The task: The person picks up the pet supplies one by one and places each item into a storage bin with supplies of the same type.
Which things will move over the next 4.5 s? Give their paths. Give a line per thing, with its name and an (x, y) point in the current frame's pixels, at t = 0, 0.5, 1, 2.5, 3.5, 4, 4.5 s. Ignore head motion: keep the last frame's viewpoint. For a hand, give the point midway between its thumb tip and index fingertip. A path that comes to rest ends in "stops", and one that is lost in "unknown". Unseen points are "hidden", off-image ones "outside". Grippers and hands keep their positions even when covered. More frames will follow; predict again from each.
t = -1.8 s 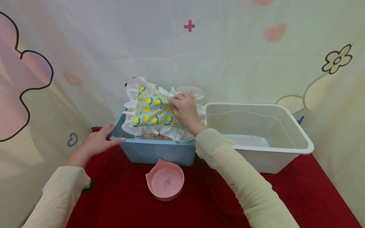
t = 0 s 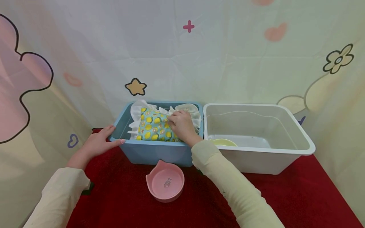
lemon-print ruffled pillow: (161, 125) (163, 128) (164, 131) (167, 133) stops
right hand: (170, 121) (170, 123) (171, 126) (172, 131) (172, 132) (170, 133) (170, 133)

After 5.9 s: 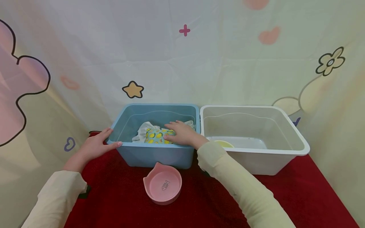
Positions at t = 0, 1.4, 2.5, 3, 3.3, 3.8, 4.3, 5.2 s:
right hand: (168, 130) (169, 135) (172, 141) (174, 144) (175, 146) (176, 150) (178, 154) (176, 164)

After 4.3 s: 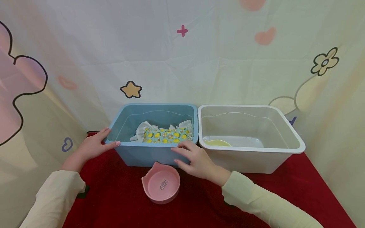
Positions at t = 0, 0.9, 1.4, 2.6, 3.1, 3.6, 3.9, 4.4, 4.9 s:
right hand: (176, 153) (174, 163) (175, 165) (178, 170) stops

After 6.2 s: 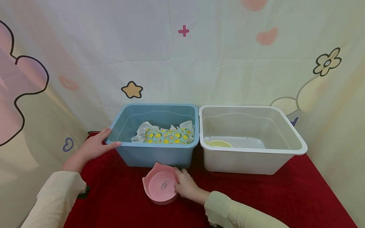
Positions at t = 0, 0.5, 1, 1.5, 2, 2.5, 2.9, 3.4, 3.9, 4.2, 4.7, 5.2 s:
pink cat-ear pet bowl: (162, 184) (162, 184) (164, 184) (167, 183) (169, 186) (171, 186) (173, 186) (177, 185) (180, 184) (182, 183) (185, 181) (189, 174)
right hand: (177, 170) (177, 170) (180, 170) (181, 168) (183, 168) (185, 168) (187, 167) (190, 166) (193, 165) (196, 164) (199, 161) (202, 155)

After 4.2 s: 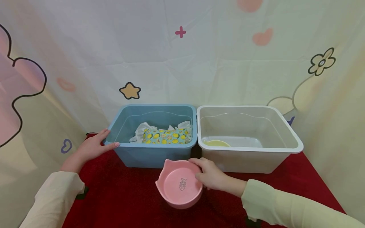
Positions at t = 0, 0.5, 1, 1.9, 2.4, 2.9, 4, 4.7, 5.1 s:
pink cat-ear pet bowl: (180, 183) (184, 180) (187, 173) (194, 163) (199, 153) (201, 144) (207, 132) (213, 127) (219, 124)
right hand: (194, 164) (197, 160) (200, 155) (206, 144) (211, 135) (214, 128) (217, 118) (223, 113) (228, 111)

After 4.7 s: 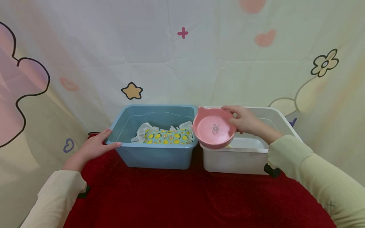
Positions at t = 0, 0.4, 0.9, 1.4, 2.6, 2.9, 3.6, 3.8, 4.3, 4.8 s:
pink cat-ear pet bowl: (214, 127) (220, 125) (225, 121) (228, 119) (238, 120) (241, 121) (244, 121) stops
right hand: (224, 114) (230, 112) (234, 109) (235, 107) (243, 107) (245, 108) (248, 110) stops

